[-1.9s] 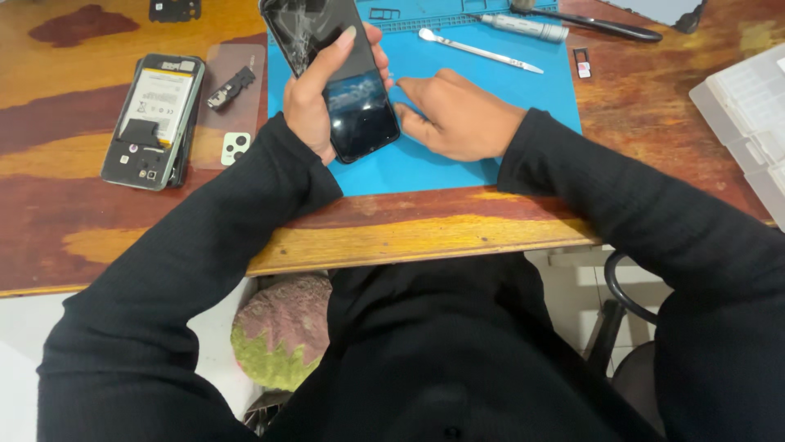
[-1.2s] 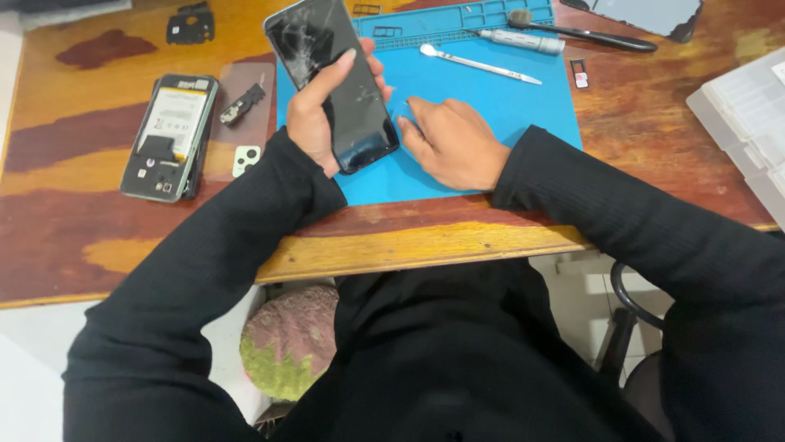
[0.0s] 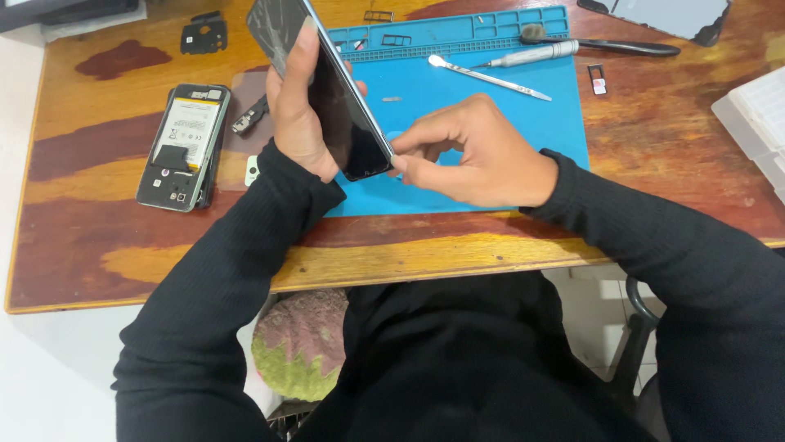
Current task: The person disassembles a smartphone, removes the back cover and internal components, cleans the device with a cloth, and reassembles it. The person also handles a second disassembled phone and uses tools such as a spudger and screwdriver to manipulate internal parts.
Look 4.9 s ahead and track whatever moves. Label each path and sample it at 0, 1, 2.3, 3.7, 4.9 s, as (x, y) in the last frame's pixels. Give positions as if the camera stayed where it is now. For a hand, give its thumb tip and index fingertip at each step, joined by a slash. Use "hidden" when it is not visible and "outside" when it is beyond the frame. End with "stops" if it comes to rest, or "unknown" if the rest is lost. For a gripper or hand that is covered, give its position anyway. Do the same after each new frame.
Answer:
smartphone with cracked screen: (323, 81) (304, 74) (320, 81) (314, 71) (301, 72)
blue plastic pry pick: (397, 150) hidden hidden (391, 159) (410, 163)
left hand: (303, 39)/(329, 46) (280, 21)/(300, 28) (306, 38)/(313, 42) (279, 32)/(307, 56) (269, 34)/(308, 15)
right hand: (403, 168)/(390, 158) (394, 158)/(377, 157) (400, 168)/(375, 152) (391, 150)/(391, 140) (398, 143)/(375, 116)

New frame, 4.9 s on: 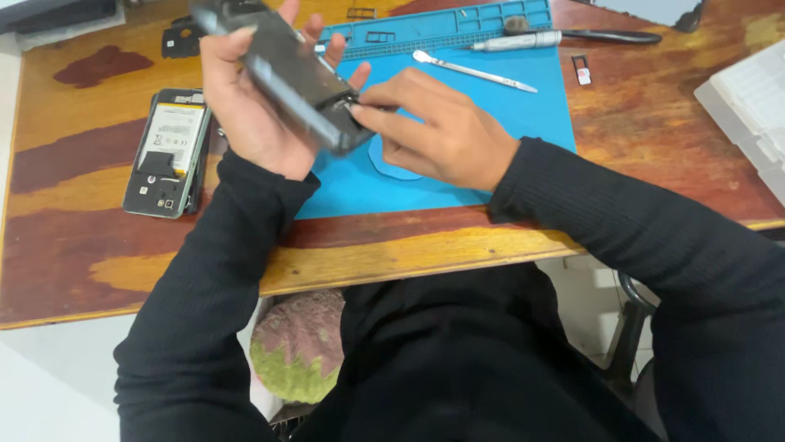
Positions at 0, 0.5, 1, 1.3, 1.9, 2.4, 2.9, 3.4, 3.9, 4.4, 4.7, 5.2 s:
smartphone with cracked screen: (282, 71) (286, 73) (312, 99) (317, 108) (324, 120) (331, 128) (335, 133) (345, 137) (363, 143) (387, 153) (387, 142) (366, 133)
phone mid-frame with grey panel: (285, 69) (287, 73) (312, 99) (316, 108) (324, 120) (331, 128) (335, 133) (345, 137) (363, 143) (387, 153) (386, 142) (368, 132)
left hand: (247, 33)/(287, 13) (222, 18)/(284, 1) (262, 50)/(301, 71) (264, 51)/(307, 80) (274, 60)/(316, 75) (292, 76)/(326, 71) (291, 80)/(324, 91) (310, 88)/(348, 61) (349, 104)/(367, 94) (405, 142)/(405, 116) (419, 122)/(404, 90) (388, 97)/(381, 50)
right hand: (384, 140)/(359, 113) (393, 113)/(370, 110) (375, 171)/(348, 143) (372, 182)/(350, 149) (369, 181)/(355, 158) (367, 174)/(363, 165) (368, 177)/(362, 168) (370, 164)/(373, 174) (385, 134)/(385, 164) (428, 86)/(401, 139) (427, 47)/(406, 90) (410, 56)/(418, 48)

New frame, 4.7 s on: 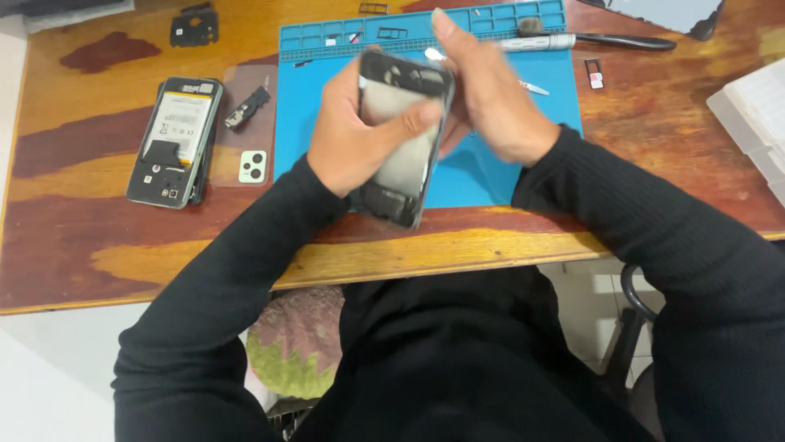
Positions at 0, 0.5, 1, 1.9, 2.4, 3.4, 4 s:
smartphone with cracked screen: (400, 139) (381, 128) (391, 134) (331, 110) (296, 89) (308, 132) (313, 128)
phone mid-frame with grey panel: (400, 139) (377, 128) (386, 135) (406, 123) (450, 27) (316, 90) outside
left hand: (434, 119)/(420, 86) (406, 92)/(401, 44) (419, 101)/(426, 31) (230, 38)/(322, 9) (175, 29)/(275, 5) (302, 42)/(295, 44) (272, 18)/(273, 27)
right hand: (445, 43)/(420, 87) (430, 51)/(438, 44) (434, 53)/(452, 42) (458, 42)/(470, 28) outside (433, 119)/(414, 121) (475, 51)/(471, 41)

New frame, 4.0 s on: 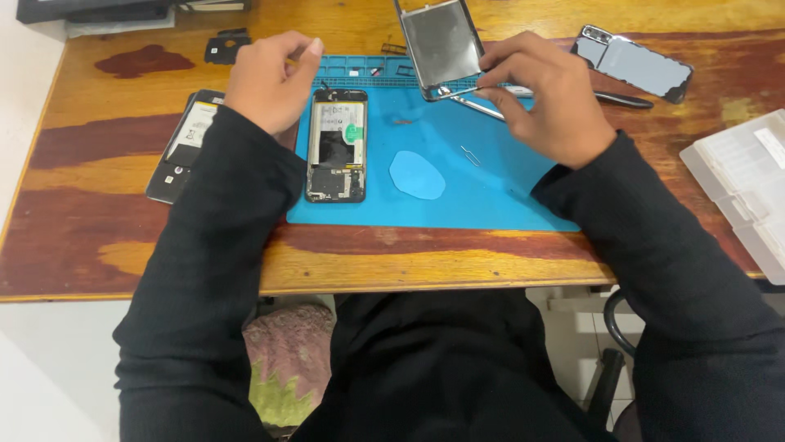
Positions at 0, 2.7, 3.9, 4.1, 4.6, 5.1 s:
smartphone with cracked screen: (337, 145) (340, 113) (332, 58) (328, 60) (350, 122) (350, 123)
phone mid-frame with grey panel: (440, 39) hidden (656, 52) stops
blue plastic pry pick: (417, 174) (417, 174) (417, 174) (419, 168) (435, 144) (435, 143)
left hand: (316, 47)/(314, 55) (318, 46)/(321, 46) (280, 22)/(355, 19) (277, 21)/(351, 25) (370, 106)/(373, 106) (369, 97)/(370, 108)

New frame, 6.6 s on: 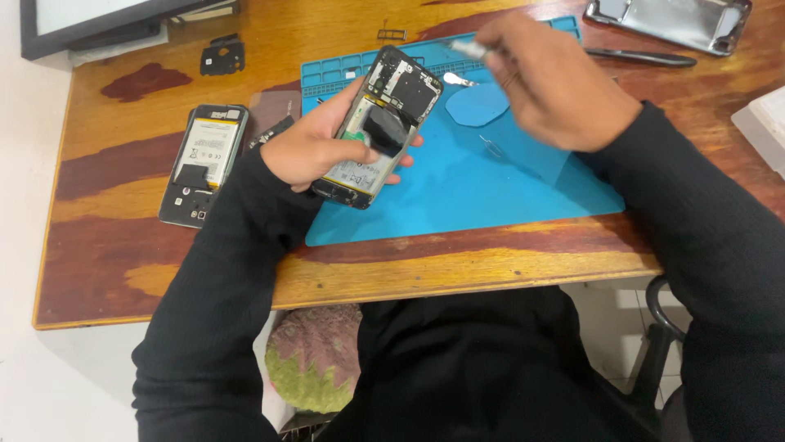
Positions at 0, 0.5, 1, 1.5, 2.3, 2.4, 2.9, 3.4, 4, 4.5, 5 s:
smartphone with cracked screen: (378, 128) (374, 126) (360, 154) (368, 157) (377, 173) (378, 176) (378, 177) (381, 176) (380, 175) (383, 170) (406, 154)
metal spudger: (493, 92) (493, 92) (509, 94) (540, 80) (489, 132) (492, 136) (491, 146) (490, 142) (475, 157) (475, 201) (503, 123)
silver precision screwdriver: (488, 55) (524, 83) (497, 69) stops
left hand: (377, 153)/(398, 76) (369, 90)/(400, 95) (378, 155)/(398, 123) (384, 164)/(403, 132) (392, 181)/(398, 151) (393, 184)/(393, 151) (395, 187)/(391, 150) (395, 187)/(390, 150) (393, 186)/(390, 149) (395, 180)/(394, 145) (418, 174)/(414, 132)
right hand: (493, 64)/(491, 48) (508, 92)/(515, 73) (554, 118)/(564, 90) (567, 92)/(572, 71) (442, 151)/(449, 137) (438, 157)/(447, 143) (437, 163)/(454, 155) (436, 158)/(443, 148) (439, 187)/(442, 168) (448, 239)/(453, 227) (454, 134)/(457, 129)

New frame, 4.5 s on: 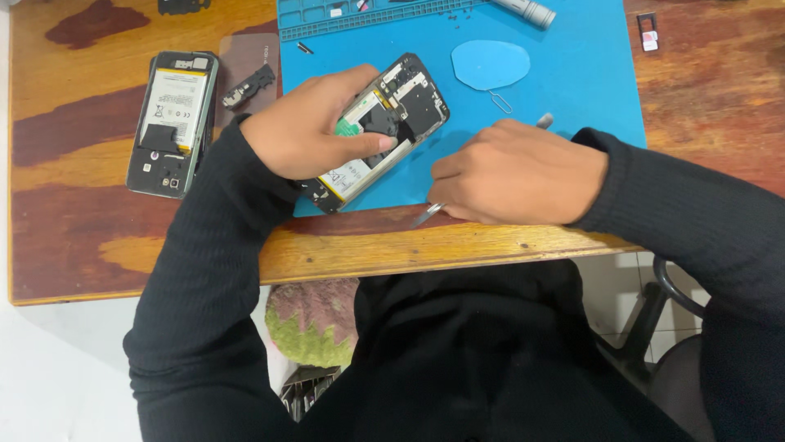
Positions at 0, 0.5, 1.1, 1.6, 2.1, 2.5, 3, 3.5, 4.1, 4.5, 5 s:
smartphone with cracked screen: (374, 133) (401, 115) (410, 118) (411, 125) (412, 120) (413, 120) (410, 125) (397, 124) (402, 120) (397, 128) (401, 122)
metal spudger: (482, 171) (524, 75) (526, 70) (518, 66) (519, 54) (521, 54) (527, 81) (533, 107) (540, 103) (500, 113) (518, 98)
left hand: (389, 145)/(387, 102) (416, 139)/(411, 86) (423, 145)/(417, 89) (424, 147)/(422, 93) (424, 151)/(418, 96) (425, 155)/(420, 97) (426, 155)/(421, 95) (415, 154)/(408, 90) (419, 143)/(410, 84) (415, 112)/(415, 97) (380, 72)/(409, 102)
right hand: (449, 214)/(456, 200) (461, 89)/(465, 82) (466, 76)/(465, 81) (466, 74)/(463, 80) (471, 68)/(467, 72) (471, 69)/(466, 73) (450, 106)/(438, 92) (449, 144)/(419, 104) (464, 125)/(448, 84) (427, 160)/(423, 91) (452, 95)/(462, 84)

